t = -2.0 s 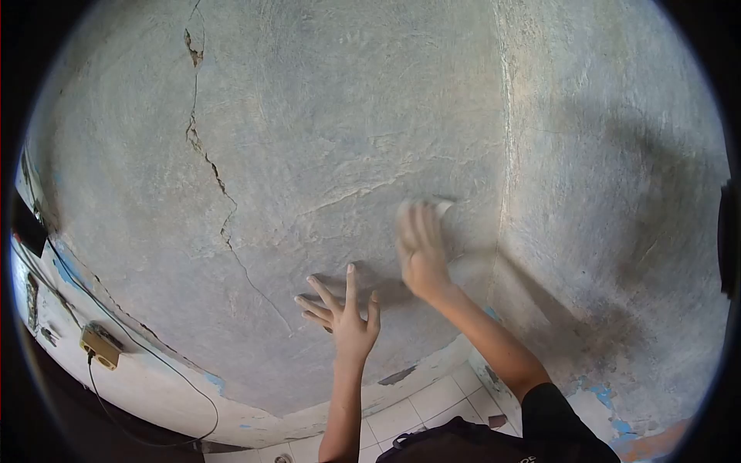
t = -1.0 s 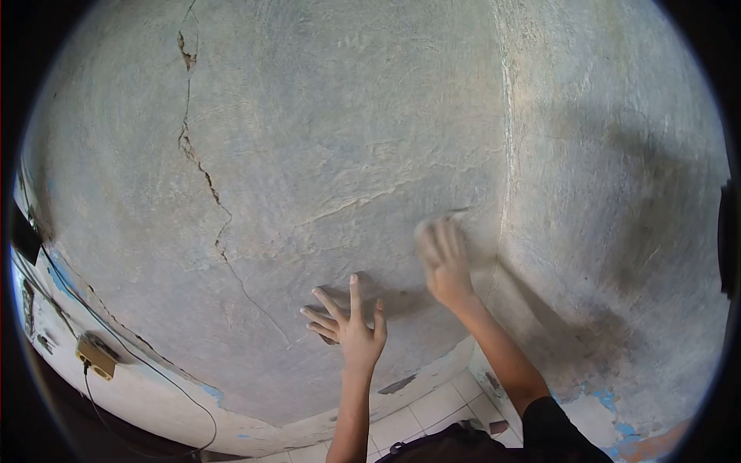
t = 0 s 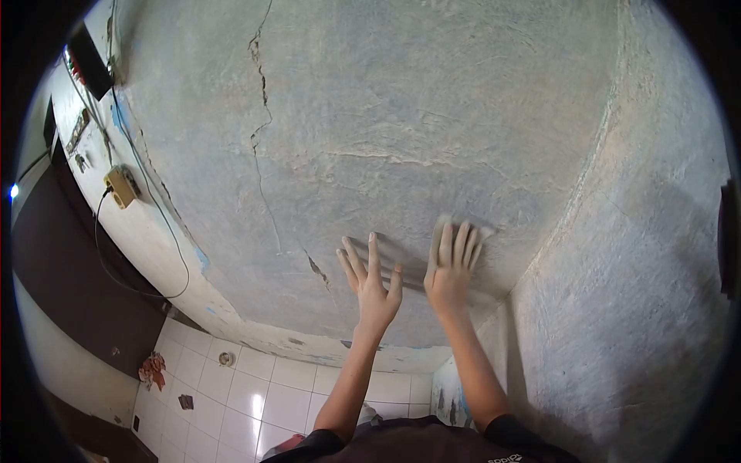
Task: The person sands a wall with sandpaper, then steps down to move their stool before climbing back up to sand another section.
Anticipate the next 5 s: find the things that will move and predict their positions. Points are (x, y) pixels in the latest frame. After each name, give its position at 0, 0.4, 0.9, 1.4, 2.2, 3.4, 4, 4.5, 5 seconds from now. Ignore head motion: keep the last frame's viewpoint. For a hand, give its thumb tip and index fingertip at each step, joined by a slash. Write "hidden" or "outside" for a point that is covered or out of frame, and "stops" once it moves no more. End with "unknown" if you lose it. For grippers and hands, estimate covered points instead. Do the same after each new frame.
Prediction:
pale gray sandpaper sheet: (461, 234) (452, 228) (414, 226) (340, 227) (298, 211) (280, 214) (252, 213) (284, 279) (265, 266)
right hand: (433, 258)/(446, 227) (427, 254)/(436, 220) (391, 254)/(399, 219) (320, 249)/(327, 218) (282, 237)/(285, 205) (269, 240)/(267, 207) (237, 228)/(237, 203) (267, 279)/(278, 268) (246, 268)/(253, 254)

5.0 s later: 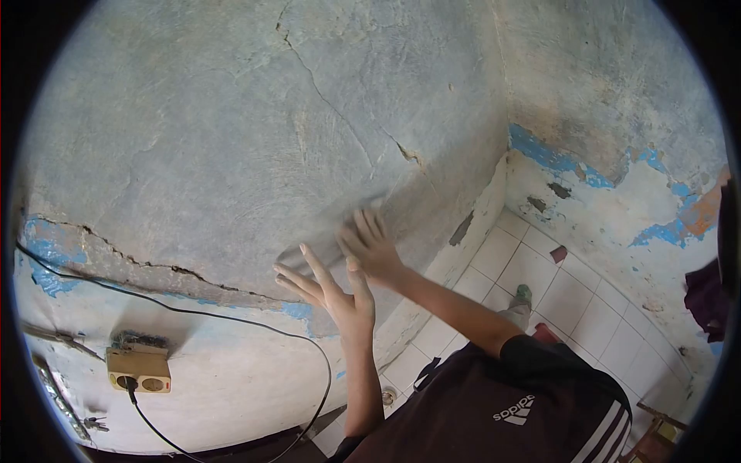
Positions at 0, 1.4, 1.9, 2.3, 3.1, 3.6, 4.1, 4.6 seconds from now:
pale gray sandpaper sheet: (360, 225) (453, 124) (437, 44) (458, 16) (450, 13) outside outside (425, 5)
right hand: (346, 254)/(337, 233) (435, 149)/(440, 132) (434, 71)/(429, 44) (455, 36)/(452, 16) (440, 34)/(448, 10) (449, 25)/outside (446, 19)/outside (453, 26)/(411, 10)

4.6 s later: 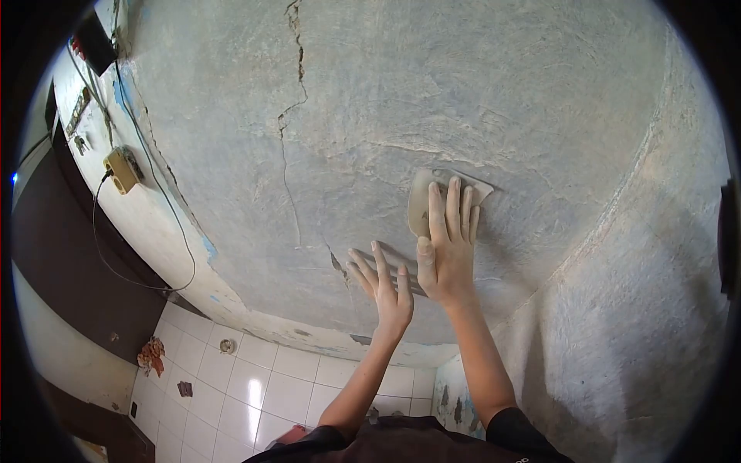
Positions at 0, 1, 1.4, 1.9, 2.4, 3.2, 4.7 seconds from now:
pale gray sandpaper sheet: (443, 198) (309, 186) (261, 193) (263, 202) (260, 228) (273, 245) (369, 291)
right hand: (420, 242)/(436, 188) (275, 215)/(308, 174) (239, 217)/(260, 185) (239, 224)/(255, 189) (237, 247)/(249, 216) (250, 248)/(264, 233) (341, 292)/(375, 286)

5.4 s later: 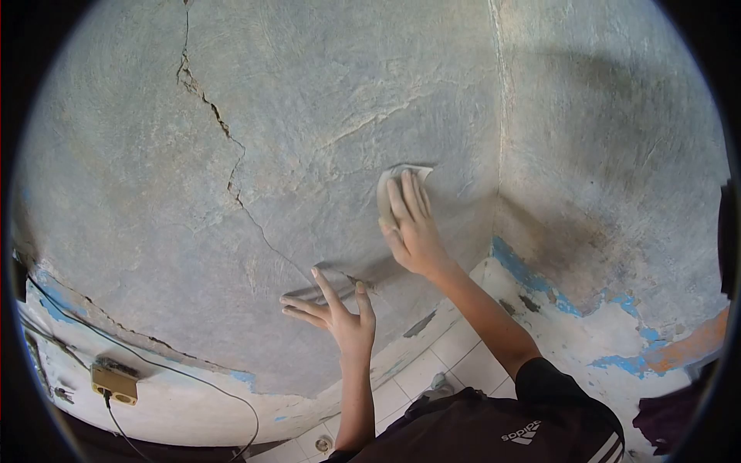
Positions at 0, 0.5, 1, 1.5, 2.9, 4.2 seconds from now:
pale gray sandpaper sheet: (402, 188) (417, 186) (443, 172) (436, 164) (407, 135) (323, 188)
left hand: (361, 288)/(316, 270) (366, 286)/(327, 267) (403, 270)/(366, 252) (426, 245)/(393, 234) (390, 243)/(356, 233) (290, 346)/(257, 333)
right hand: (383, 228)/(392, 186) (396, 219)/(413, 181) (426, 201)/(437, 168) (421, 204)/(425, 162) (400, 181)/(390, 137) (303, 229)/(318, 176)

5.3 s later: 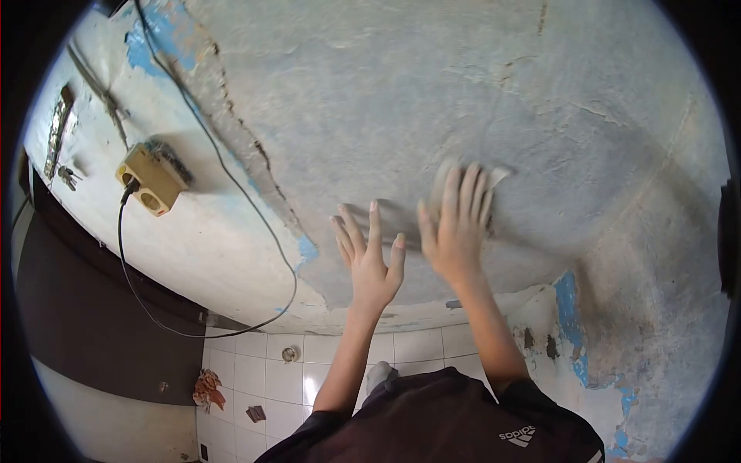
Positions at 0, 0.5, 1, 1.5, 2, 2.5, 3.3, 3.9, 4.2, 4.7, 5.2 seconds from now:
pale gray sandpaper sheet: (467, 184) (380, 196) (397, 230) (418, 258) (430, 265) (481, 262) (481, 263) (493, 258) (524, 248) (568, 226) (598, 197)
left hand: (402, 240)/(373, 205) (321, 255)/(311, 220) (340, 268)/(337, 232) (352, 271)/(350, 237) (365, 276)/(363, 240) (401, 272)/(397, 237) (479, 259)/(466, 220) (499, 247)/(483, 207) (499, 250)/(493, 213) (545, 224)/(528, 186) (545, 223)/(524, 197)
right hand: (423, 208)/(457, 169) (339, 222)/(362, 185) (353, 242)/(383, 225) (385, 261)/(417, 253) (413, 262)/(441, 261) (459, 257)/(484, 258) (459, 271)/(484, 256) (470, 251)/(499, 249) (502, 245)/(527, 243) (550, 235)/(566, 224) (575, 207)/(594, 189)

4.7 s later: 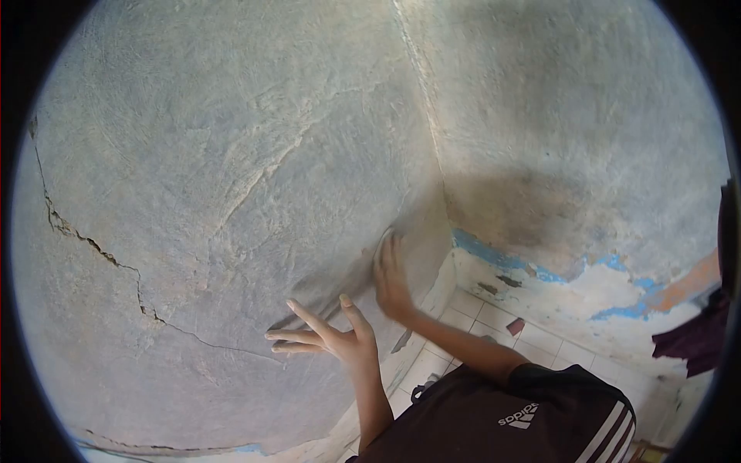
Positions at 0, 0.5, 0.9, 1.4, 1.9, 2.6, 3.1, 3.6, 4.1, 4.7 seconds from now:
pale gray sandpaper sheet: (386, 247) (380, 196) (375, 212) (378, 219) (357, 216) (306, 241) (224, 343) (262, 356) (281, 354) (284, 355)
left hand: (345, 299)/(292, 302) (353, 286)/(309, 297) (361, 279)/(316, 292) (358, 278)/(317, 293) (358, 289)/(322, 293) (326, 338)/(292, 330) (279, 404)/(252, 397) (284, 412)/(256, 407) (282, 415)/(250, 414) (293, 416)/(259, 415)
right hand: (376, 275)/(383, 245) (366, 238)/(368, 196) (367, 244)/(360, 205) (378, 256)/(368, 218) (349, 259)/(342, 214) (299, 293)/(293, 233) (226, 382)/(212, 334) (256, 387)/(251, 347) (282, 388)/(265, 354) (280, 392)/(268, 354)

